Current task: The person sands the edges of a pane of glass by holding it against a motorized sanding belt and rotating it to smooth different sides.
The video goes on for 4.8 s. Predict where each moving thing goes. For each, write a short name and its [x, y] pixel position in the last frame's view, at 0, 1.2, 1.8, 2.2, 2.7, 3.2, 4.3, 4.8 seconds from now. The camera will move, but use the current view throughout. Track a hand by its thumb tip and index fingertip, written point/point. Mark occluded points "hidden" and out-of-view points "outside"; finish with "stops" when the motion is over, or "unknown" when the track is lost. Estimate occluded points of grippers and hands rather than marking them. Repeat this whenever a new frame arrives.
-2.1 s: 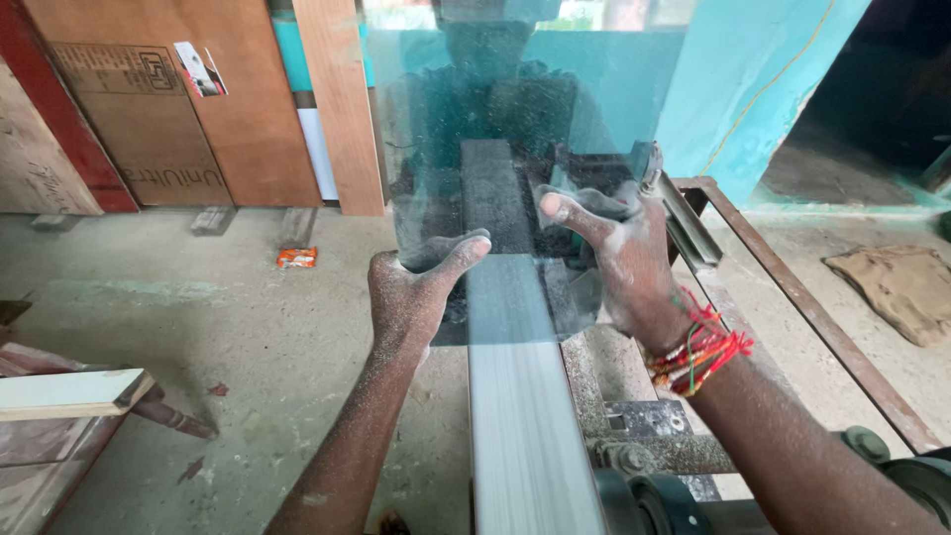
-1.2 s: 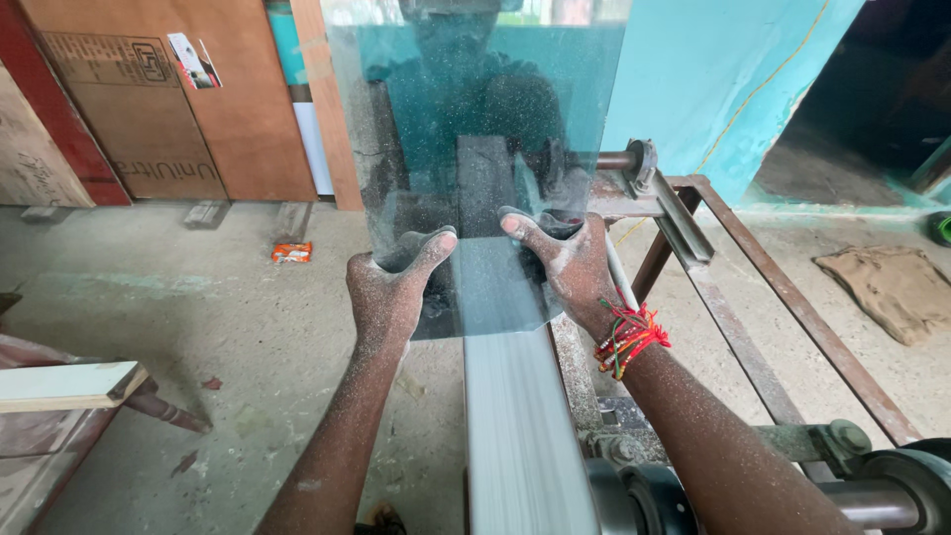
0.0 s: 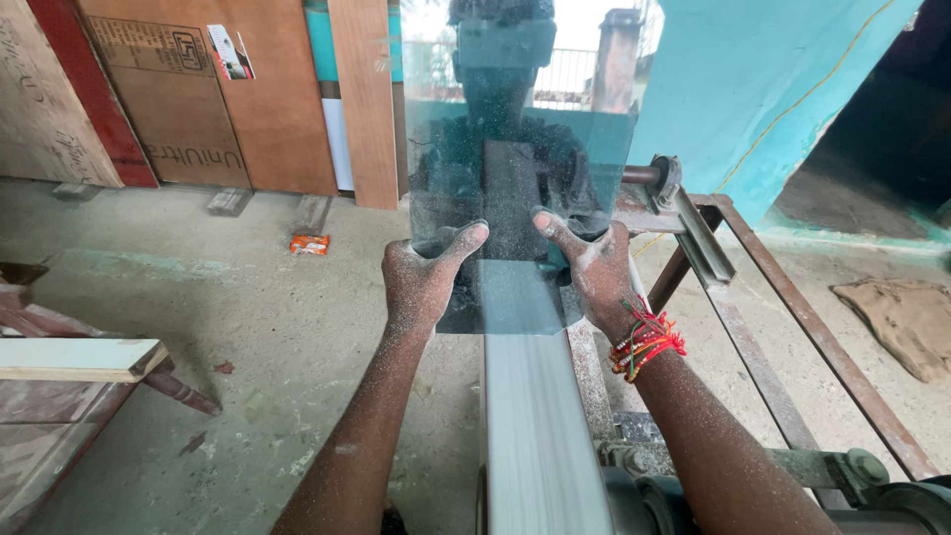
tinted glass pane: [519, 166] [525, 165] [541, 160] [572, 161] [597, 168] [589, 172] [592, 173] [584, 175]
left hand: [482, 234]/[469, 240] [486, 238]/[478, 243] [499, 243]/[494, 247] [524, 248]/[519, 245] [539, 245]/[535, 257] [534, 248]/[532, 260] [541, 245]/[536, 259] [533, 244]/[532, 251]
right hand: [534, 220]/[544, 225] [547, 226]/[554, 213] [562, 230]/[571, 224] [586, 234]/[593, 231] [608, 225]/[617, 213] [605, 226]/[618, 206] [615, 229]/[630, 210] [606, 228]/[624, 208]

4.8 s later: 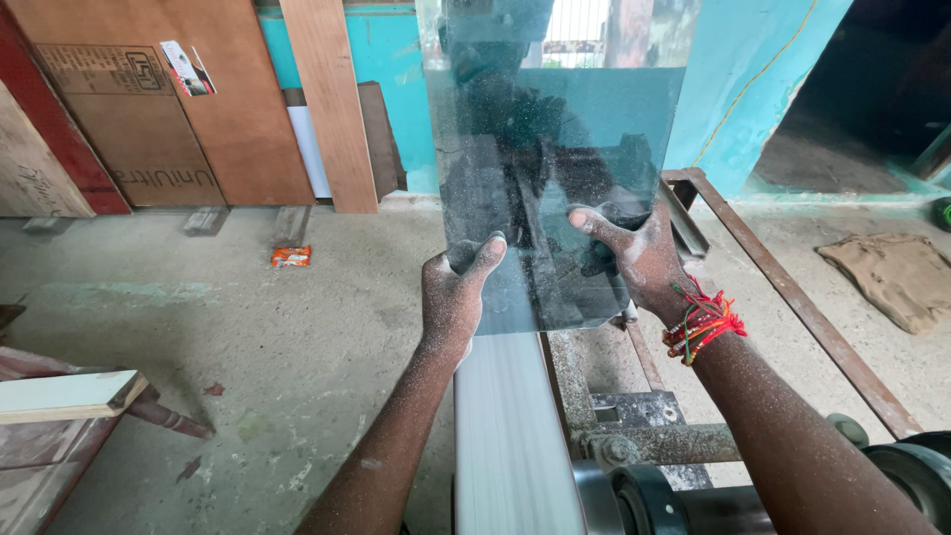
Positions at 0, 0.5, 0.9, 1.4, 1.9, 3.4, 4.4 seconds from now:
tinted glass pane: [547, 168] [553, 166] [566, 166] [570, 166] [520, 169] [474, 169] [515, 170]
left hand: [500, 243]/[501, 249] [504, 244]/[501, 258] [509, 241]/[506, 255] [510, 242]/[507, 256] [472, 248]/[469, 260] [430, 247]/[424, 256] [462, 243]/[461, 262]
right hand: [573, 221]/[591, 199] [577, 217]/[586, 182] [582, 216]/[592, 184] [588, 218]/[601, 184] [546, 224]/[560, 193] [505, 226]/[519, 224] [543, 222]/[551, 212]

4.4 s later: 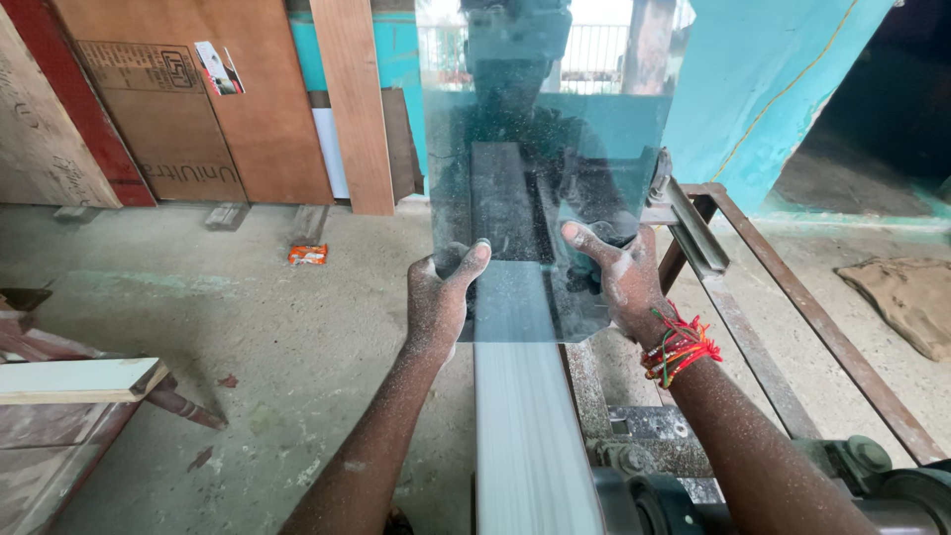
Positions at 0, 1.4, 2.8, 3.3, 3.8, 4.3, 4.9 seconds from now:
tinted glass pane: [541, 178] [564, 186] [579, 172] [597, 168] [579, 167] [524, 163] [512, 162]
left hand: [486, 248]/[483, 267] [512, 235]/[509, 248] [520, 235]/[513, 257] [535, 236]/[532, 255] [516, 236]/[507, 265] [468, 240]/[467, 256] [457, 242]/[452, 255]
right hand: [566, 230]/[574, 221] [583, 220]/[589, 222] [595, 220]/[600, 208] [615, 219]/[626, 195] [595, 223]/[603, 207] [551, 224]/[559, 210] [546, 227]/[559, 204]

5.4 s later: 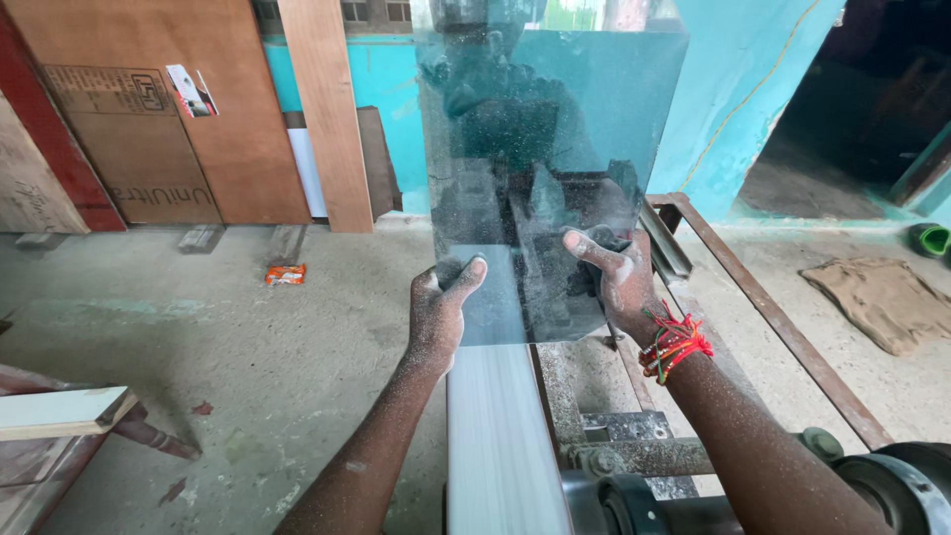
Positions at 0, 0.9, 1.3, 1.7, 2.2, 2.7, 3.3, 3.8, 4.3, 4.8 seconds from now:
tinted glass pane: [542, 180] [546, 184] [514, 185] [479, 185] [459, 179] [529, 160] [579, 153] [596, 161] [596, 175] [611, 197]
left hand: [483, 262]/[481, 280] [487, 262]/[486, 283] [460, 266]/[460, 283] [430, 274]/[432, 289] [411, 266]/[409, 281] [445, 224]/[429, 232] [406, 266]/[353, 273] [423, 243]/[423, 236] [414, 233]/[407, 239] [447, 226]/[417, 215]
right hand: [569, 241]/[578, 242] [571, 236]/[580, 243] [542, 239]/[559, 245] [514, 245]/[529, 259] [500, 241]/[519, 249] [535, 222]/[575, 213] [569, 228]/[588, 244] [573, 238]/[576, 250] [616, 210]/[603, 230] [637, 229]/[622, 242]

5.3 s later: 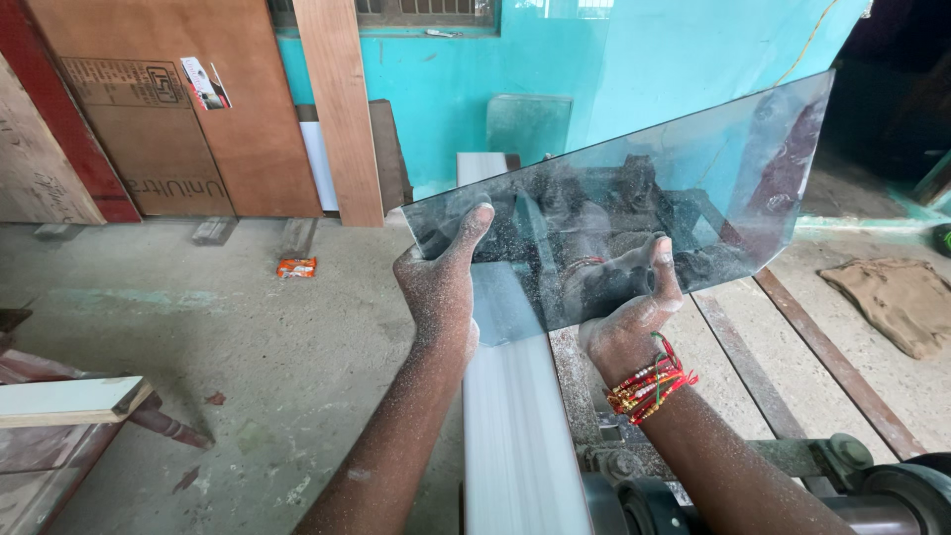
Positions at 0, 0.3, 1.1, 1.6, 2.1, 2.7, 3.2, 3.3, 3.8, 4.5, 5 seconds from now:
tinted glass pane: [624, 215] [626, 210] [557, 137] [548, 134] [523, 135] [509, 132] [491, 133] [504, 131] [589, 163] [580, 237] [575, 261]
left hand: [486, 215]/[459, 209] [484, 214]/[466, 211] [387, 260]/[407, 250] [378, 275]/[407, 255] [368, 285]/[399, 271] [365, 293]/[404, 275] [360, 295]/[393, 276] [360, 289]/[396, 278] [401, 247]/[410, 254] [452, 219]/[435, 219] [445, 218]/[425, 226]
right hand: [670, 237]/[640, 270] [673, 228]/[646, 270] [587, 173]/[654, 165] [573, 177]/[627, 155] [548, 176]/[597, 162] [531, 176]/[581, 139] [518, 173]/[553, 153] [528, 167]/[577, 135] [624, 188]/[609, 205] [656, 264]/[660, 261] [697, 244]/[691, 241]

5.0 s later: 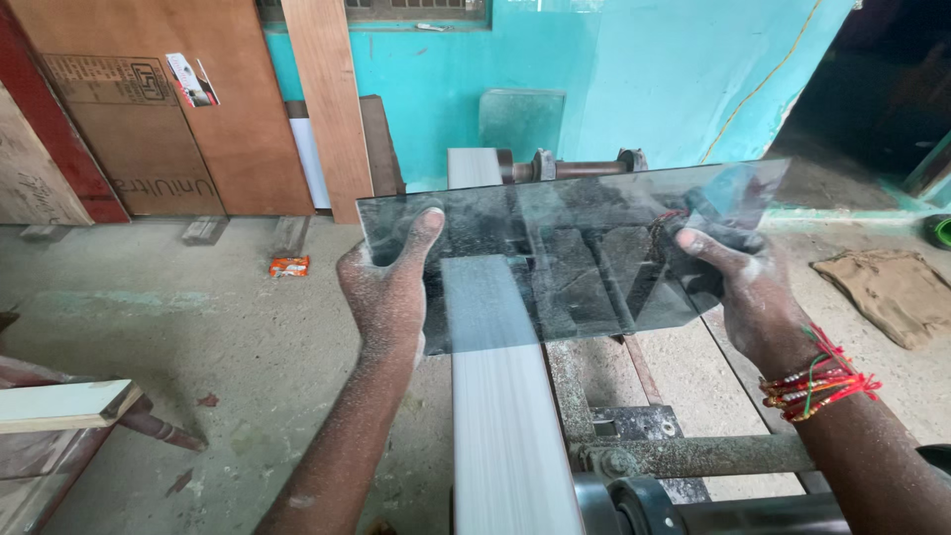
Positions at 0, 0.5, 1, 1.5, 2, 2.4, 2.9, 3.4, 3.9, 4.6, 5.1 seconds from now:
tinted glass pane: [565, 259] [497, 272] [464, 282] [396, 287] [376, 278] [397, 267] [400, 280] [402, 282] [428, 288] [453, 293] [485, 280]
left hand: [433, 218]/[413, 227] [349, 231]/[338, 235] [309, 254]/[304, 257] [232, 252]/[226, 256] [202, 229]/[201, 238] [252, 194]/[261, 210] [273, 213]/[272, 222] [276, 216]/[275, 234] [300, 227]/[301, 247] [329, 235]/[330, 250] [361, 221]/[362, 235]
right hand: [685, 240]/[681, 236] [622, 248]/[654, 208] [588, 264]/[602, 255] [525, 266]/[537, 245] [511, 254]/[524, 255] [526, 230]/[537, 245] [516, 237]/[525, 238] [521, 243]/[534, 240] [541, 244]/[554, 253] [568, 243]/[576, 251] [598, 240]/[609, 255]

